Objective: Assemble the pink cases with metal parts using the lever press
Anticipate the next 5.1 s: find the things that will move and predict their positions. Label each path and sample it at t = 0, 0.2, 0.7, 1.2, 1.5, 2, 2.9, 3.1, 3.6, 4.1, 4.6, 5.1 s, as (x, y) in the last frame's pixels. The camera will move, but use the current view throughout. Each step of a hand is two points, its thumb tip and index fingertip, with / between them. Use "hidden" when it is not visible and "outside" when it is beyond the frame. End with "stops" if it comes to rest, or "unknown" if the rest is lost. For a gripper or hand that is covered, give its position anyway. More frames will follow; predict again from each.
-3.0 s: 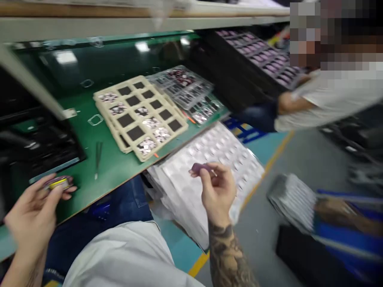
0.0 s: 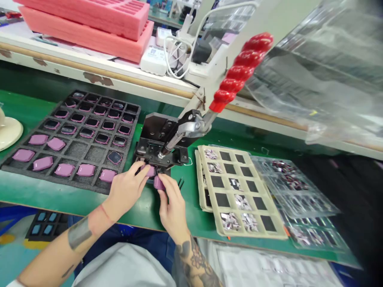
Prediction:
red-handled press lever: (241, 72) (241, 72) (241, 72) (215, 116) (183, 144) (180, 155) stops
black tweezers: (181, 183) (181, 183) (181, 183) (181, 183) (181, 183) (181, 183) (183, 209) (178, 204) (182, 209) (212, 214) (183, 198) (183, 198)
pink watch case: (150, 171) (148, 170) (140, 166) (140, 166) hidden hidden hidden hidden hidden hidden hidden hidden
pink watch case: (159, 183) (169, 190) (122, 175) (77, 148) stops
pink watch case: (115, 157) (115, 157) (115, 157) (115, 157) (114, 156) (129, 167) (150, 193) (149, 194) (146, 190) (145, 189) (144, 190) (145, 193)
left hand: (145, 176)/(150, 167) (148, 170)/(154, 167) (116, 173)/(118, 163) (77, 152)/(82, 146) (105, 159)/(115, 157) (131, 172)/(134, 162) (153, 196)/(153, 182) (153, 197)/(153, 183) (149, 194)/(148, 178) (147, 190)/(145, 176) (149, 194)/(143, 177) (150, 196)/(145, 181)
right hand: (162, 189)/(157, 174) (171, 197)/(168, 181) (157, 177)/(162, 160) (217, 104)/(193, 66) (173, 187)/(172, 166) (179, 198)/(173, 189) (169, 204)/(169, 200) (164, 198)/(163, 195) (171, 204)/(172, 201) (196, 207)/(195, 207) (192, 199)/(186, 190) (240, 185)/(235, 180)

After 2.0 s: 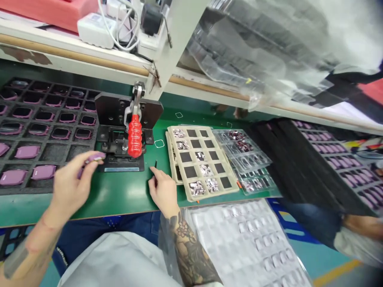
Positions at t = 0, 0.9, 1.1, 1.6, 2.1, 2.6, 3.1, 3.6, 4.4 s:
black tweezers: (156, 171) (155, 187) (150, 183) (153, 187) (176, 185) (156, 175) stops
pink watch case: (95, 159) (124, 180) (123, 181) (120, 178) (119, 177) (118, 178) (120, 181) (124, 183) (125, 186)
small metal part: hidden hidden hidden hidden hidden hidden hidden (202, 150) (129, 182)
left hand: (96, 164)/(99, 153) (126, 182)/(126, 169) (126, 182)/(126, 170) (122, 181)/(120, 166) (119, 178)/(117, 165) (122, 180)/(116, 167) (124, 183)/(118, 170) (127, 184)/(127, 181) (130, 186)/(130, 190)
right hand: (154, 178)/(149, 171) (141, 185)/(140, 181) (136, 181)/(135, 178) (142, 185)/(142, 182) (162, 182)/(161, 182) (164, 175)/(159, 169) (204, 154)/(200, 151) (202, 153)/(199, 150) (131, 182)/(129, 180)

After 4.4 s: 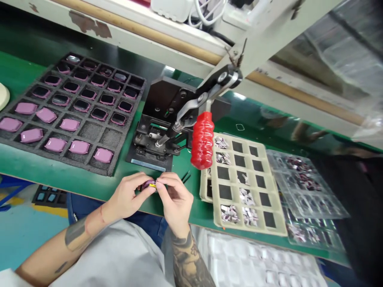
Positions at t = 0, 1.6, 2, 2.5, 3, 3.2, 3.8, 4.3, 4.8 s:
pink back cover: hidden outside (167, 195) (149, 178) hidden hidden hidden hidden hidden
right hand: (157, 184)/(156, 181) outside (166, 201)/(169, 193) (156, 182)/(154, 174) (155, 182)/(153, 178) (155, 184)/(153, 182) (144, 187)/(146, 179) (155, 185)/(150, 183) (146, 188)/(144, 180)

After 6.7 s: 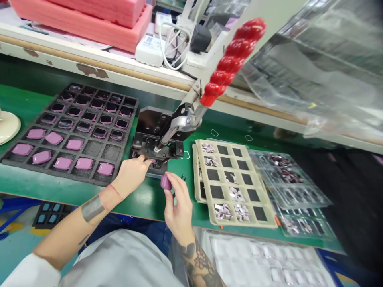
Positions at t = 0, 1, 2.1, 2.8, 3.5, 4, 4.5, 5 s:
red-handled press lever: (233, 62) (199, 143) (181, 151) stops
black tweezers: (183, 178) (183, 178) (183, 178) (178, 195) (166, 188) (160, 193) (183, 192) (174, 182)
pink watch case: (166, 183) (95, 149) stops
pink watch case: (117, 135) (117, 135) (148, 182) (143, 182) (142, 184) (140, 181) (140, 177) (141, 182)
white adhesive liner ring: hidden hidden hidden hidden hidden (136, 190) (148, 205) hidden
left hand: (143, 164)/(150, 160) (96, 151)/(100, 145) (146, 185)/(148, 173) (144, 185)/(145, 175) (144, 187)/(145, 174) (143, 185)/(143, 172) (138, 178)/(140, 169) (143, 185)/(139, 173)
right hand: (168, 189)/(165, 174) (168, 144)/(189, 120) (175, 189)/(168, 183) (167, 193)/(165, 189) (158, 188)/(155, 184) (156, 193)/(153, 191) (175, 192)/(172, 193) (182, 189)/(174, 180)

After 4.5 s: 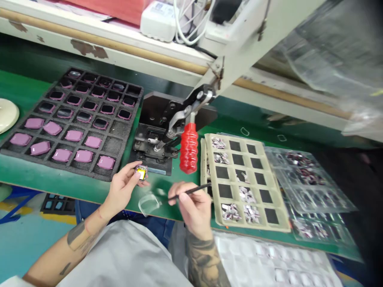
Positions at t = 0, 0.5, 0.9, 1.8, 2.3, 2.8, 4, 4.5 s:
black tweezers: (189, 192) (177, 179) stops
pink watch case: (141, 173) (144, 178) (145, 181) (144, 180) (142, 180) (143, 184) hidden (139, 186)
small metal part: hidden hidden hidden (158, 182) (155, 184) (149, 189) hidden hidden
left hand: (140, 174)/(141, 164) (144, 181)/(141, 168) (145, 184)/(142, 171) (146, 182)/(149, 180) (141, 179)/(147, 169) (144, 181)/(150, 170) unknown
right hand: (180, 191)/(176, 192) (186, 187)/(178, 177) (257, 182)/(248, 175) (162, 180)/(158, 179) (162, 183)/(157, 186) (155, 187)/(149, 189) (269, 281)/(266, 270) outside/(311, 286)

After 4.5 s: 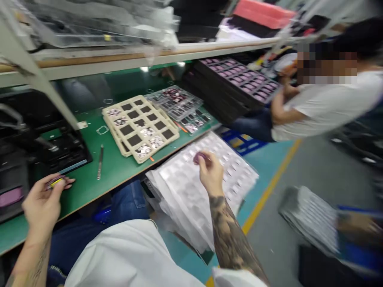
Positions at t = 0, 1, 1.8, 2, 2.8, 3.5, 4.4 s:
pink watch case: hidden hidden hidden hidden hidden (40, 152) (82, 159)
pink watch case: (57, 183) (62, 177) (62, 175) (66, 178) (74, 177) (68, 188) (65, 152)
pink back cover: (200, 159) (56, 182) (61, 174) hidden hidden hidden hidden
left hand: (70, 178)/(62, 175) (67, 180)/(66, 168) (59, 178)/(66, 173) (65, 180)/(69, 176) (79, 181)/(75, 173) (73, 193)/(65, 180) (62, 157)/(70, 156)
right hand: (200, 156)/(197, 152) (62, 184)/(50, 179) (65, 172)/(61, 172) (67, 171)/(61, 172) (31, 150)/(13, 119) (67, 151)/(59, 150) (91, 163)/(81, 154)

